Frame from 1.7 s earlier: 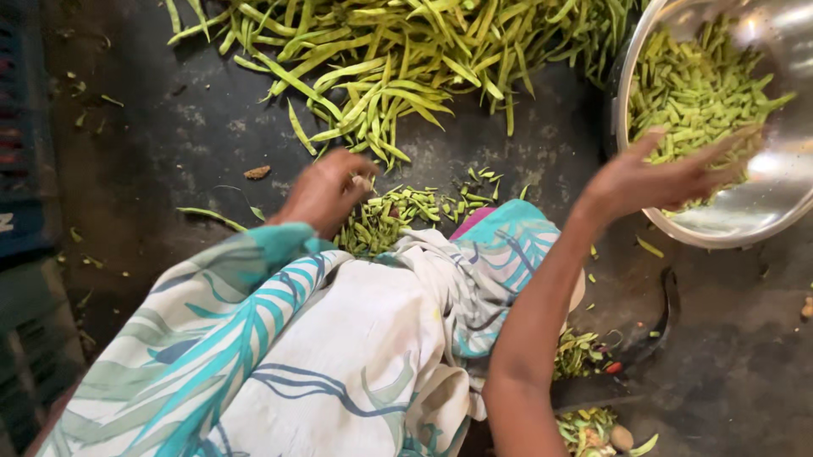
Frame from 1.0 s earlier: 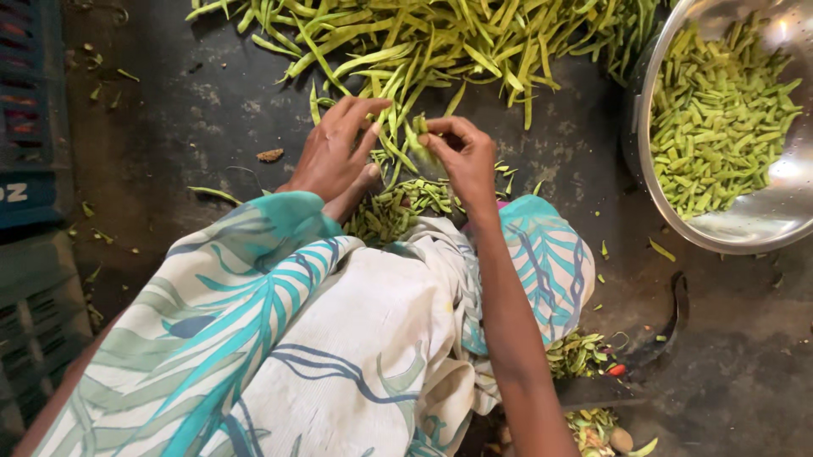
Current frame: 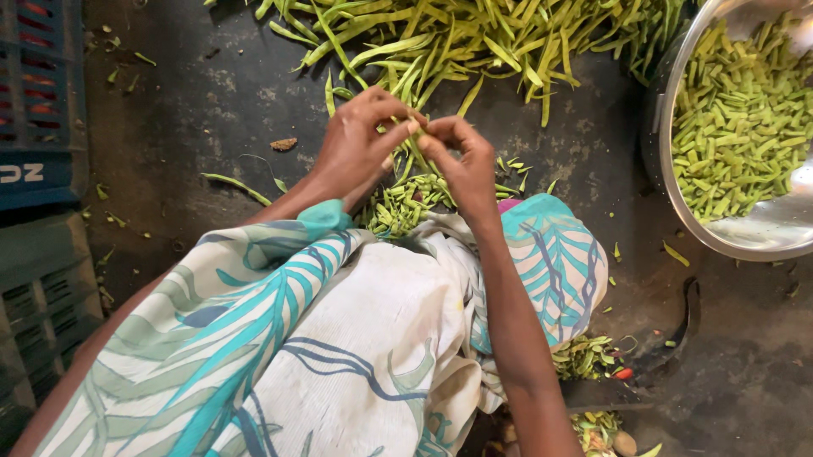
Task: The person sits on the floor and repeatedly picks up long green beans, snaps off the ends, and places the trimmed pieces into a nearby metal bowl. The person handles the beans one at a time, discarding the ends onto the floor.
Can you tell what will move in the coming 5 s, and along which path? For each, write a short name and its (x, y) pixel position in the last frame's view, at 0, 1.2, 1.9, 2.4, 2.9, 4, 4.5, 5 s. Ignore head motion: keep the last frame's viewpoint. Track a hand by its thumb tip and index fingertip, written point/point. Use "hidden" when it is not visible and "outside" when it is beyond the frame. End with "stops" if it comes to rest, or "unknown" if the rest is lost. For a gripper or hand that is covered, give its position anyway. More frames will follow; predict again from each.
small bunch of green beans: hidden (387, 101) (306, 97) stops
long green bean: hidden hidden (421, 142) (490, 131) (428, 140) (410, 155) (496, 142) hidden
left hand: (413, 126)/(414, 117) (365, 115)/(361, 99) (400, 146)/(408, 135) (418, 169)/(418, 176) (408, 160)/(407, 149) (403, 163)/(397, 164) (395, 204)/(415, 182) (401, 147)/(410, 130)
right hand: (426, 135)/(428, 134) (450, 123)/(450, 100) (427, 155)/(433, 145) (508, 111)/(499, 110) (432, 143)/(435, 134) (415, 166)/(420, 156) (509, 121)/(495, 128) (432, 141)/(438, 136)

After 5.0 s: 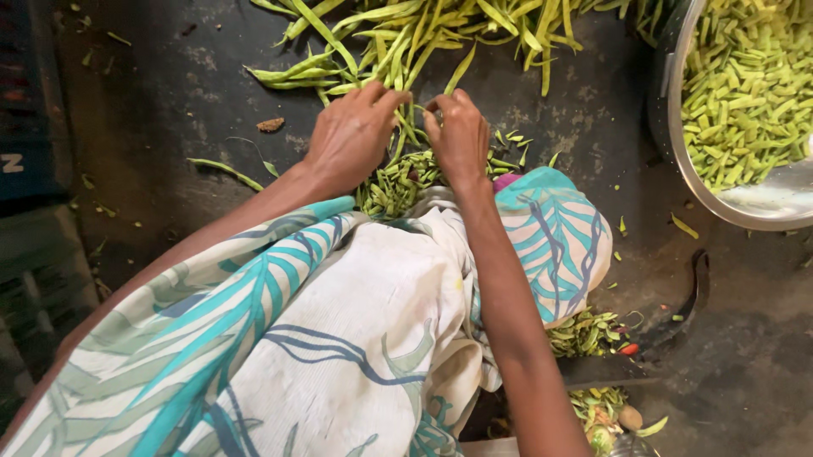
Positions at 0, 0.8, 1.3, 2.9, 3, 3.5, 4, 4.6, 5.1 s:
long green bean: (417, 108) (427, 119) (393, 128) hidden hidden hidden hidden hidden hidden
long green bean: hidden hidden hidden hidden hidden (393, 113) (387, 119) (382, 122) (346, 87)
left hand: (392, 123)/(401, 105) (399, 149)/(405, 120) (389, 138)/(386, 134) (356, 171)/(366, 157) (361, 154)/(373, 143) (375, 134)/(381, 115) (369, 129)/(367, 122) (372, 125)/(369, 131) (359, 117)/(368, 105)
right hand: (426, 116)/(432, 110) (447, 110)/(446, 105) (416, 147)/(403, 127) unknown

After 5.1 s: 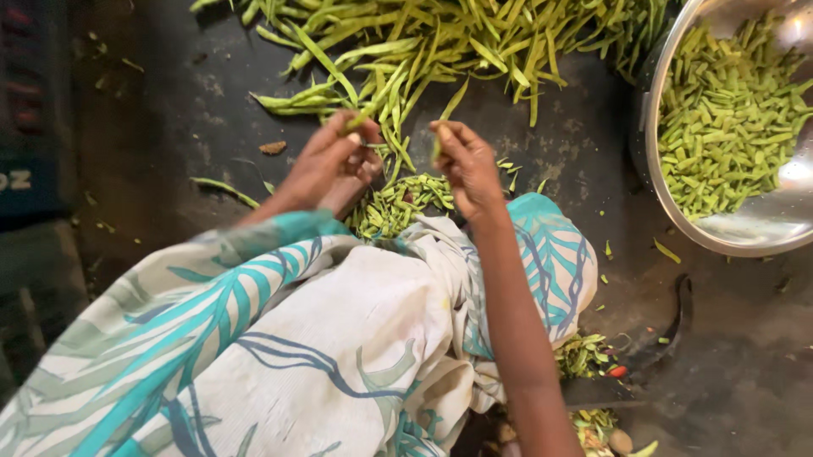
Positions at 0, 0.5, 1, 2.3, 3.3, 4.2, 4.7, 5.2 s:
long green bean: (360, 119) (388, 144) (383, 141) (381, 163) (393, 164) (409, 149) hidden hidden
left hand: (371, 149)/(380, 137) (385, 158)/(385, 154) (383, 153)/(372, 145) (375, 174)/(369, 169) (380, 172)/(377, 169) (398, 166)/(396, 151) (290, 100)/(290, 88) (336, 138)/(326, 140)
right hand: (447, 128)/(442, 124) (409, 149)/(413, 140) (390, 162)/(393, 146) (388, 179)/(387, 170) (398, 166)/(403, 159) (426, 136)/(414, 138) (393, 169)/(385, 168) (444, 142)/(450, 136)

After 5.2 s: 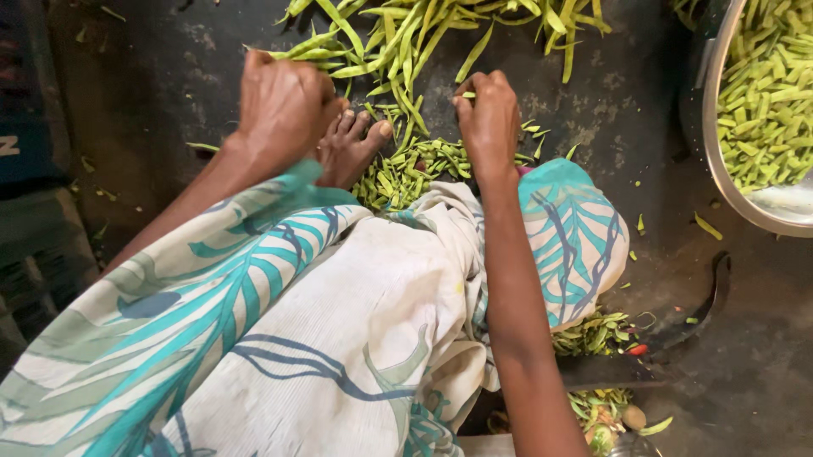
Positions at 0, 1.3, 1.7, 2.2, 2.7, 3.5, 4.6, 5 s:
long green bean: hidden (402, 125) (408, 101) (417, 106) (393, 120) (419, 112) hidden hidden
left hand: (335, 100)/(324, 103) (388, 128)/(388, 120) (398, 111)/(396, 126) (397, 114)/(399, 108) (378, 137)/(374, 134) (425, 125)/(433, 67) (381, 151)/(391, 140) (400, 128)/(395, 126)
right hand: (457, 103)/(464, 96) (406, 134)/(415, 122) (419, 104)/(420, 103) (421, 108)/(416, 101) (402, 136)/(401, 125) (448, 79)/(421, 90) (416, 163)/(414, 148) (415, 130)/(418, 125)

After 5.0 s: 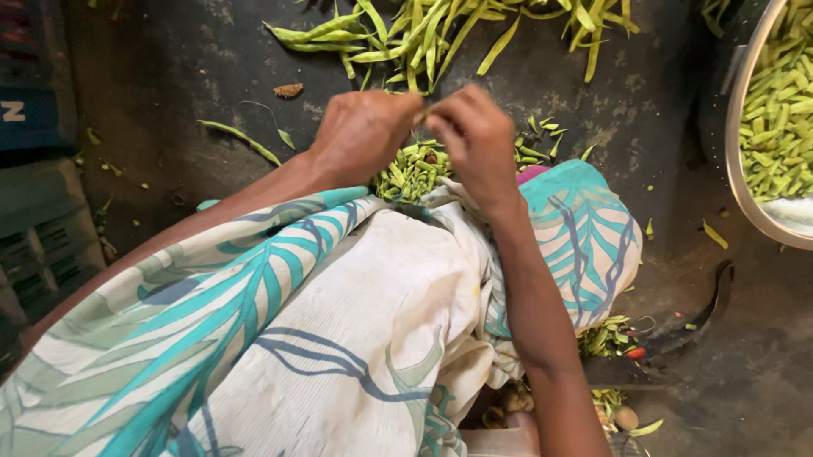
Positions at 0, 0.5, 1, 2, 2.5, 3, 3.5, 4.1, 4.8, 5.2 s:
long green bean: (423, 114) (435, 117) (413, 111) (423, 104) (414, 112) (431, 102) (447, 98) (466, 92) (515, 113) hidden
heap of bean ends: (412, 171) (412, 171) (412, 171) (412, 171) (412, 171) (412, 171) (412, 171) (412, 171) (412, 171) (422, 205)
left hand: (416, 120)/(411, 117) (416, 126)/(428, 101) (406, 123)/(396, 116) (409, 112)/(400, 103) (409, 116)/(401, 118) (419, 115)/(437, 83) (393, 135)/(398, 109) (412, 144)/(412, 106) (375, 97)/(374, 86) (383, 170)/(385, 102)
right hand: (432, 122)/(435, 117) (463, 101)/(465, 96) (425, 130)/(420, 104) (425, 112)/(422, 103) (424, 116)/(422, 115) (483, 91)/(475, 83) (411, 147)/(413, 136) (488, 79)/(477, 81) (506, 92)/(502, 93) (436, 94)/(433, 60)

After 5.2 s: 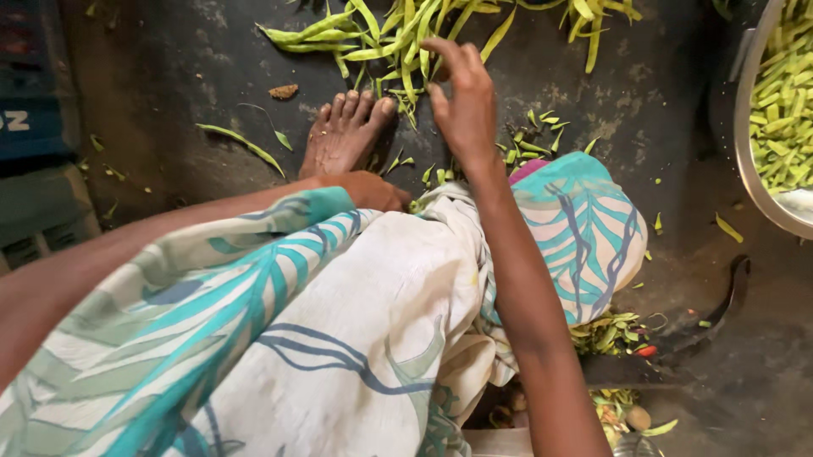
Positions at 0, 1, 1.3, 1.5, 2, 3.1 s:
long green bean: hidden (415, 87) (380, 69) (385, 74) (367, 18) (408, 104)
left hand: (383, 166)/(383, 97) (407, 91)/(397, 105) (362, 27)/(380, 61) (368, 39)/(389, 65) (358, 31)/outside (400, 116)/(415, 74)
right hand: (433, 86)/(429, 52) (421, 85)/(430, 94) (401, 97)/(407, 102) (409, 104)/(414, 106) (357, 191)/(378, 169) (427, 98)/(415, 96)

